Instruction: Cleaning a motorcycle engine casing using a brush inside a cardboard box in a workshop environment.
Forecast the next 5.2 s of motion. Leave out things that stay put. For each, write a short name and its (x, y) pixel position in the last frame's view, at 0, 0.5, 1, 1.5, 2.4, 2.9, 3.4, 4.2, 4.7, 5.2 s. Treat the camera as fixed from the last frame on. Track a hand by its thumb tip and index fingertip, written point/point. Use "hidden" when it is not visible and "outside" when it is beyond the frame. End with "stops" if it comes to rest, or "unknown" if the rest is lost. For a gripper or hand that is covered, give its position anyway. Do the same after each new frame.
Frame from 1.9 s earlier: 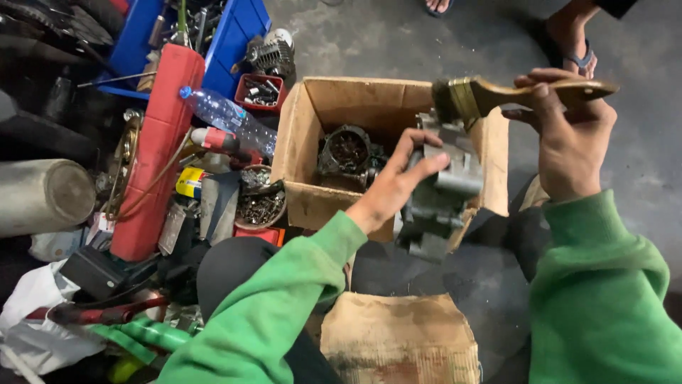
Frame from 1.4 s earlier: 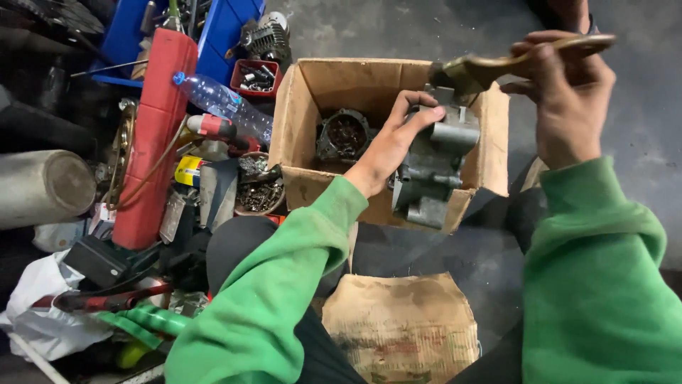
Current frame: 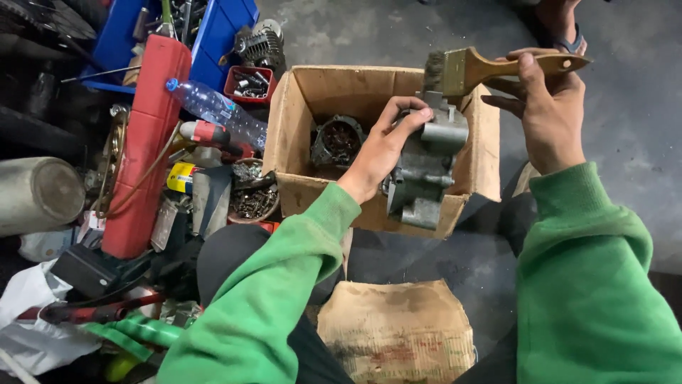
wooden-handled paintbrush: (496, 68) (490, 70) (479, 68) (502, 69) (501, 81) (497, 80) (492, 72) (530, 70) (510, 63) (494, 60)
grey metal engine casing: (428, 162) (426, 160) (426, 159) (441, 166) (439, 161) (438, 163) (437, 160) (442, 157) (443, 171) (443, 168)
left hand: (425, 115)/(425, 114) (423, 109)/(430, 110) (425, 106)/(429, 104) (447, 117)/(444, 116) (437, 114)/(444, 114) (439, 114)/(440, 106) (433, 114)/(434, 106) (440, 141)/(442, 135) (443, 161)/(439, 155) (440, 155)/(437, 150)
right hand: (525, 54)/(512, 58) (499, 65)/(500, 63) (484, 64)/(490, 62) (514, 60)/(525, 38) (517, 71)/(498, 72) (515, 65)/(507, 61) (503, 54)/(491, 54) (569, 37)/(539, 57) (539, 40)/(515, 53) (501, 46)/(497, 45)

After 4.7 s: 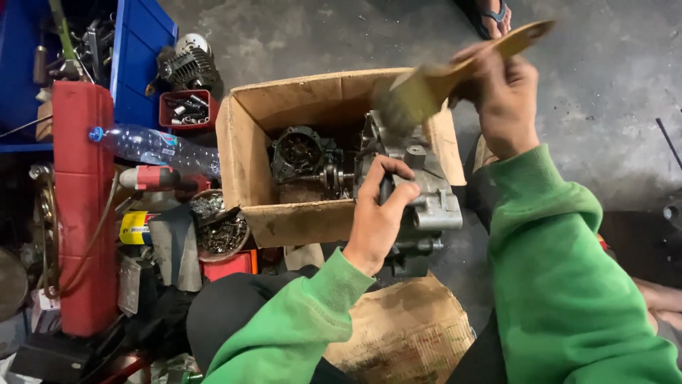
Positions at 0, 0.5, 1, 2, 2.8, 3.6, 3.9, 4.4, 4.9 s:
wooden-handled paintbrush: (456, 75) (441, 75) (452, 80) (447, 83) (448, 87) (475, 60) (474, 67) (463, 83) (479, 71)
left hand: (414, 187)/(408, 182) (409, 181)/(405, 176) (407, 177)/(402, 173) (404, 171)/(401, 167) (403, 170)/(400, 165) (405, 173)/(402, 168) (406, 177)/(401, 173) (406, 177)/(403, 171) (406, 174)/(404, 169)
right hand: (480, 51)/(459, 64) (445, 62)/(440, 59) (470, 54)/(463, 61) (456, 66)/(455, 65) (462, 70)/(457, 75) (491, 44)/(487, 48) (481, 50)/(488, 50) (483, 54)/(485, 59) (486, 47)/(493, 53)

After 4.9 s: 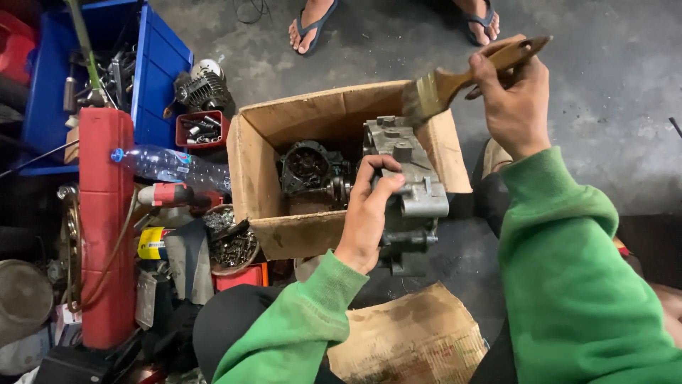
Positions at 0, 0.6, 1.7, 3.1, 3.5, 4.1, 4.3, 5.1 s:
wooden-handled paintbrush: (467, 78) (455, 84) hidden hidden hidden (618, 336) (638, 139) (482, 99)
right hand: (471, 56)/(479, 61) (461, 66)/(463, 63) unknown

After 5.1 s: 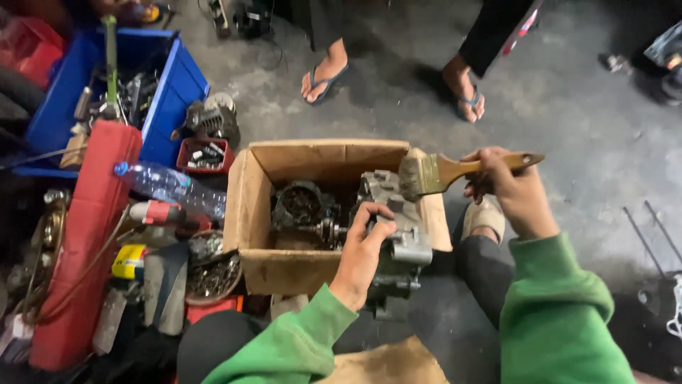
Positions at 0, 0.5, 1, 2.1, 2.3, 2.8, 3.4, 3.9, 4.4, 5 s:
wooden-handled paintbrush: (464, 169) (454, 164) (450, 170) (452, 178) (465, 166) (456, 166) (460, 163) (461, 160) (464, 162) (478, 164)
grey metal engine casing: (396, 243) (397, 250) (400, 251) (400, 269) (399, 264) (396, 253) (394, 245) (395, 238) stops
left hand: (392, 226)/(389, 222) (393, 226)/(389, 223) (395, 230)/(382, 210) (412, 245)/(391, 232) (410, 242)/(367, 224) (399, 229)/(361, 217) (393, 214)/(370, 208) (384, 208)/(390, 208) (381, 198)/(391, 211) (382, 196)/(393, 197)
right hand: (483, 150)/(469, 158) (479, 152)/(463, 156) (462, 158)/(460, 171) (468, 153)/(461, 166) (494, 141)/(480, 151) (475, 149)/(466, 155) (483, 148)/(473, 153) (482, 141)/(480, 149) (491, 144)/(481, 149) (488, 145)/(487, 147)

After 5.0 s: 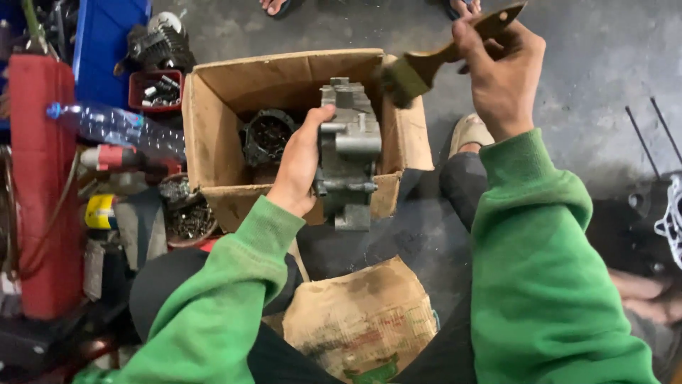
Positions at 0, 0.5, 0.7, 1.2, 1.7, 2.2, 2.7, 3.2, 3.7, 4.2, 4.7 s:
wooden-handled paintbrush: (445, 53) (424, 52) (448, 54) (447, 45) (409, 53) (399, 50) (388, 58) (444, 27) (415, 46) (428, 46) (430, 52)
grey metal engine casing: (350, 154) (349, 153) (349, 154) (348, 154) (351, 153) (345, 149) (337, 154) (346, 147) (343, 158) (350, 170) (350, 171)
left hand: (325, 106)/(346, 110) (325, 105)/(346, 119) (320, 111)/(333, 106) (321, 108)/(338, 108) (305, 111)/(324, 105) (314, 99)/(331, 113) (306, 92)/(324, 117) (309, 102)/(339, 103) (318, 96)/(345, 124) (333, 134)/(350, 144) (336, 139)/(355, 140)
right hand: (456, 22)/(456, 29) (454, 28)/(452, 31) (485, 14)/(486, 16) (496, 13)/(494, 2) (437, 35)/(440, 24) (423, 43)/(435, 23) (433, 42)/(424, 36) outside (455, 12)/(449, 10) (447, 5)/(451, 0) outside/(464, 11)

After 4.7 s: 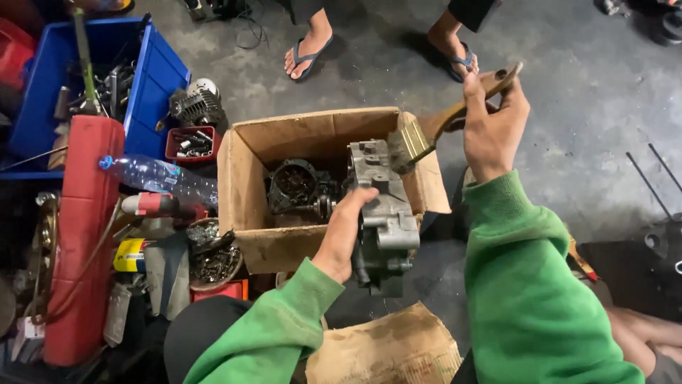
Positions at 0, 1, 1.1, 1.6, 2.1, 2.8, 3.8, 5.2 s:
wooden-handled paintbrush: (448, 117) (430, 111) (432, 118) (425, 116) (426, 115) (397, 123) (398, 128) (440, 114)
grey metal engine casing: (384, 217) (384, 222) (384, 223) (378, 220) (383, 205) (382, 202) (382, 206) (393, 220)
left hand: (373, 190)/(385, 190) (389, 196)/(387, 197) (373, 201)/(371, 200) (393, 185)/(365, 185) (376, 173)/(381, 174) (360, 175)/(369, 181) (365, 172)/(373, 184) (386, 208)/(384, 217)
right hand: (472, 72)/(474, 87) (433, 94)/(428, 113) (435, 94)/(430, 117) (428, 97)/(427, 105) (423, 90)/(424, 107) (387, 123)/(385, 118) (402, 125)/(396, 123) (461, 84)/(457, 93)

